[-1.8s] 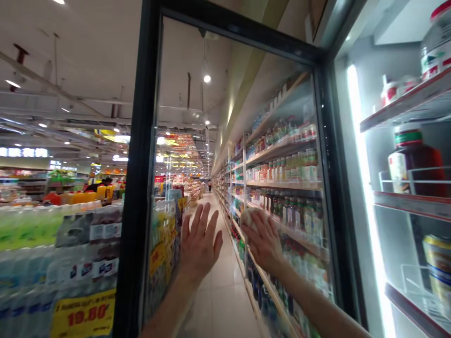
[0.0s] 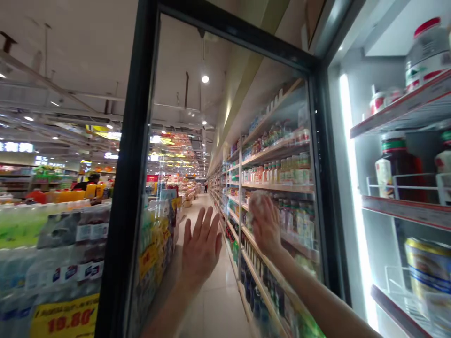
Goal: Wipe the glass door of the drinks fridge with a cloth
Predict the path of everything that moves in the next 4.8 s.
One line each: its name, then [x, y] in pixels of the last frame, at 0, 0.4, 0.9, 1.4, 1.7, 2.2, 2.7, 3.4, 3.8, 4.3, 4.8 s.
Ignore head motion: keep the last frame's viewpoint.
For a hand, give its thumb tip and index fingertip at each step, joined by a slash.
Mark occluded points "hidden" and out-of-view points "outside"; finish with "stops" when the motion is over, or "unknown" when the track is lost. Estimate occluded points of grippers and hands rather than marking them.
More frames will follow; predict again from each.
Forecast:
white cloth: [257, 200] [236, 211] [282, 194] [245, 203] [264, 196] [254, 213] [292, 201] [286, 200] [289, 199] [247, 214] [283, 188]
right hand: [262, 217]/[258, 202] [251, 221]/[244, 206] [266, 211]/[264, 194] [257, 215]/[253, 199] [263, 214]/[261, 197] [261, 224]/[254, 210] [276, 220]/[277, 203] [271, 217]/[270, 201] [270, 216]/[274, 199] [257, 224]/[249, 211] [266, 206]/[269, 187]

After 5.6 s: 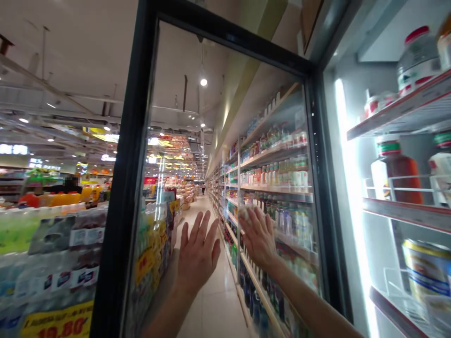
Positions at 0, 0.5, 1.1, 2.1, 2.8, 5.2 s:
white cloth: [247, 214] [268, 204] [282, 205] [279, 204] [287, 204] [253, 211]
black-framed glass fridge door: [231, 192] [234, 190] [233, 190] [235, 190] [237, 190] [240, 193]
right hand: [257, 221]/[255, 204] [257, 225]/[260, 207] [265, 225]/[270, 207] [262, 225]/[264, 206] [270, 223]/[273, 206] [247, 230]/[245, 214]

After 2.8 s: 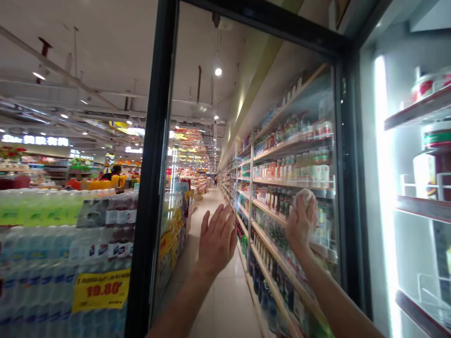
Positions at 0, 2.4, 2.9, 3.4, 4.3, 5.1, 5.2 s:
white cloth: [304, 199] [268, 204] [268, 204] [268, 204] [277, 209] [303, 201] [262, 217]
right hand: [285, 217]/[290, 200] [262, 222]/[260, 206] [262, 222]/[260, 207] [262, 223]/[260, 206] [275, 225]/[273, 209] [286, 223]/[290, 206] [274, 226]/[272, 209]

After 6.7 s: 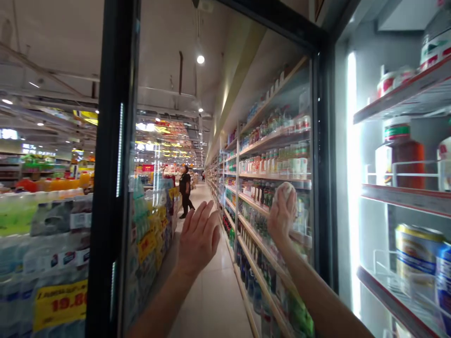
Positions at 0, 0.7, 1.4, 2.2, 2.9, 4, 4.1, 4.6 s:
white cloth: [285, 192] [281, 194] [269, 197] [240, 215] [257, 205] [273, 193] [238, 212] [275, 198]
right hand: [266, 213]/[269, 195] [266, 214]/[269, 197] [257, 220]/[257, 203] [248, 224]/[242, 209] [254, 221]/[250, 205] [255, 217]/[256, 199] [247, 223]/[243, 206] [257, 221]/[256, 204]

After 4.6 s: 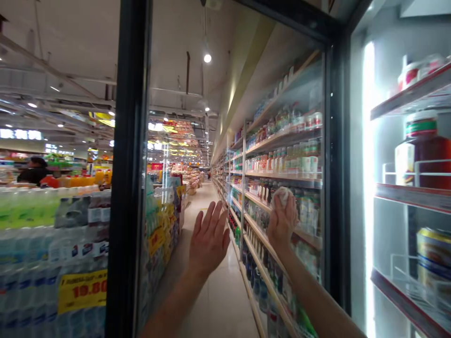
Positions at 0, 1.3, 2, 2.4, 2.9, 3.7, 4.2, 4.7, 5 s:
white cloth: [283, 196] [290, 198] [292, 199] [277, 197] [268, 198] [273, 186] [251, 196] [264, 187] [293, 178]
right hand: [265, 220]/[264, 202] [270, 222]/[272, 205] [275, 219]/[278, 202] [269, 216]/[269, 200] [261, 217]/[257, 202] [262, 207]/[261, 189] [251, 211]/[245, 195] [260, 208]/[259, 191] [274, 196]/[277, 178]

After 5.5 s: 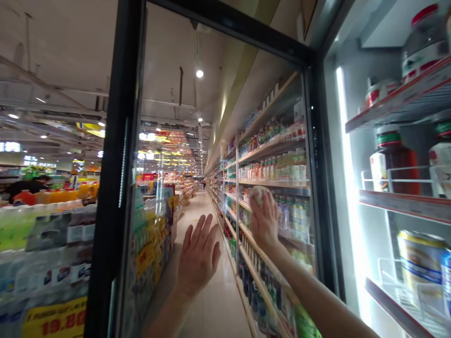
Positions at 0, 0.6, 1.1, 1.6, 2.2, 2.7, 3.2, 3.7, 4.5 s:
white cloth: [258, 195] [267, 203] [270, 209] [263, 230] [247, 228] [284, 214] [243, 230] [215, 216] [180, 163]
left hand: [217, 241]/[220, 225] [217, 241]/[220, 225] [217, 241]/[221, 225] [218, 241]/[222, 225] [218, 242]/[222, 225] [215, 251]/[219, 232] [215, 252]/[218, 233] [229, 244]/[231, 222] [199, 192]/[202, 177]
right hand: [256, 213]/[252, 197] [256, 225]/[253, 209] [259, 232]/[260, 215] [262, 244]/[258, 228] [260, 236]/[256, 221] [266, 235]/[268, 218] [252, 237]/[246, 222] [240, 243]/[239, 216] [253, 226]/[254, 208]

